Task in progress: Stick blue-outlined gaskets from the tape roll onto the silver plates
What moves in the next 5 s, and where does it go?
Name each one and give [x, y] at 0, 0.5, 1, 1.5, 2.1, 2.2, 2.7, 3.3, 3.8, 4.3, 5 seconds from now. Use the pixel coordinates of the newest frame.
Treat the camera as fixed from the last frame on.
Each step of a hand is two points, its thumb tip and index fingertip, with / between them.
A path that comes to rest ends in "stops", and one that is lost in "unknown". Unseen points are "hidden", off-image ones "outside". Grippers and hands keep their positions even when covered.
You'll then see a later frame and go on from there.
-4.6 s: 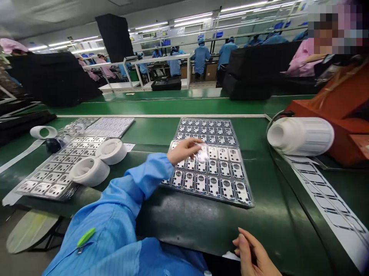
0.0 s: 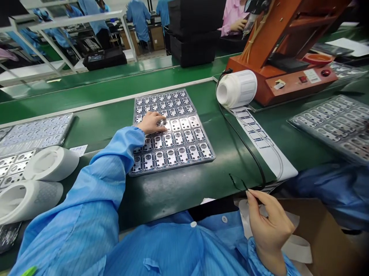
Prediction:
blue-outlined gasket: [238, 182] [236, 182] [234, 178] [223, 179] stops
silver plate with holes: [166, 126] [165, 124] [211, 170] [218, 178] stops
left hand: [168, 130]/[165, 119] [167, 127]/[166, 118] [216, 168]/[210, 167] [221, 179]/[217, 178] [221, 179]/[218, 179] [222, 179]/[218, 179] stops
right hand: [248, 194]/[249, 193] [246, 192]/[245, 191] [236, 186]/[237, 185] [226, 190]/[227, 189] stops

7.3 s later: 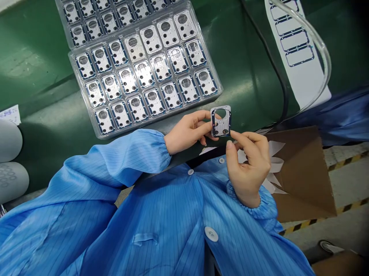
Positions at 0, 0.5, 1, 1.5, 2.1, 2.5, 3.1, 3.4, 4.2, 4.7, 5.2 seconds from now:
right hand: [229, 144]/[228, 133] [229, 144]/[228, 139] [229, 140]/[228, 137] [229, 140]/[228, 137] [228, 140]/[228, 137] [229, 140]/[227, 136] [232, 142]/[227, 134] [233, 143]/[228, 133] [227, 143]/[229, 128] [223, 142]/[231, 125] [218, 144]/[230, 124]

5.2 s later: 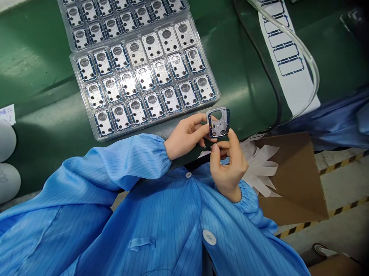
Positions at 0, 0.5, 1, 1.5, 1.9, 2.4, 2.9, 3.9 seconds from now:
blue-outlined gasket: [219, 123] [217, 123] [219, 128] [220, 131] [221, 135] [221, 135] [222, 134] [214, 152]
silver plate with holes: [217, 123] [217, 123] [219, 128] [220, 131] [221, 135] [221, 135] [222, 134] [214, 152]
left hand: [217, 126]/[218, 124] [219, 126]/[219, 124] [221, 130]/[221, 129] [221, 134]/[222, 132] [221, 136]/[222, 135] [217, 131]/[223, 134] [223, 138]/[221, 134] [224, 137]/[215, 144]
right hand: [216, 148]/[227, 129] [221, 147]/[237, 127] [226, 134]/[224, 133] [228, 133]/[223, 138] [228, 131]/[224, 135] [229, 130]/[223, 136] [230, 130]/[223, 136] [225, 135]/[219, 148]

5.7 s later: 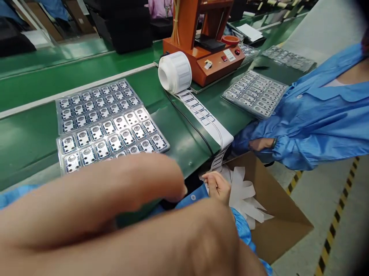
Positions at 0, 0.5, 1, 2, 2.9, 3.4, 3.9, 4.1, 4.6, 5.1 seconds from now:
blue-outlined gasket: hidden hidden hidden [238, 160] [241, 164] [253, 183] [212, 184] [203, 179] [184, 168] [184, 159]
silver plate with holes: [120, 123] [120, 123] [120, 123] [120, 123] [120, 123] [120, 123] [120, 123] [120, 123] [120, 124] [152, 159]
right hand: [210, 175]/[202, 178] [218, 172]/[209, 175] [242, 151]/[236, 151] [241, 165]/[253, 150] [254, 164]/[251, 161] [275, 196]/[270, 192] [222, 187]/[222, 191] unknown

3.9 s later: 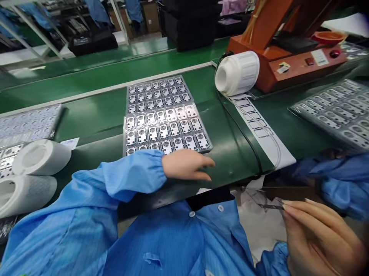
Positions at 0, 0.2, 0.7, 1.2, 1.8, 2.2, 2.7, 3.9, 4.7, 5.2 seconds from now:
blue-outlined gasket: [262, 199] [252, 190] [230, 172] [230, 163] [213, 166] [210, 165] [210, 165] [209, 164] stops
silver plate with holes: [171, 114] [171, 114] [170, 114] [199, 152] [207, 163] stops
left hand: [210, 180]/[213, 170] [174, 124]/[174, 120] [172, 118]/[168, 107] [202, 150]/[198, 149] [208, 163]/[206, 165] [209, 164]/[209, 165] [209, 164]/[209, 165] [209, 163]/[209, 165] [208, 163]/[207, 163] [207, 163]/[207, 161]

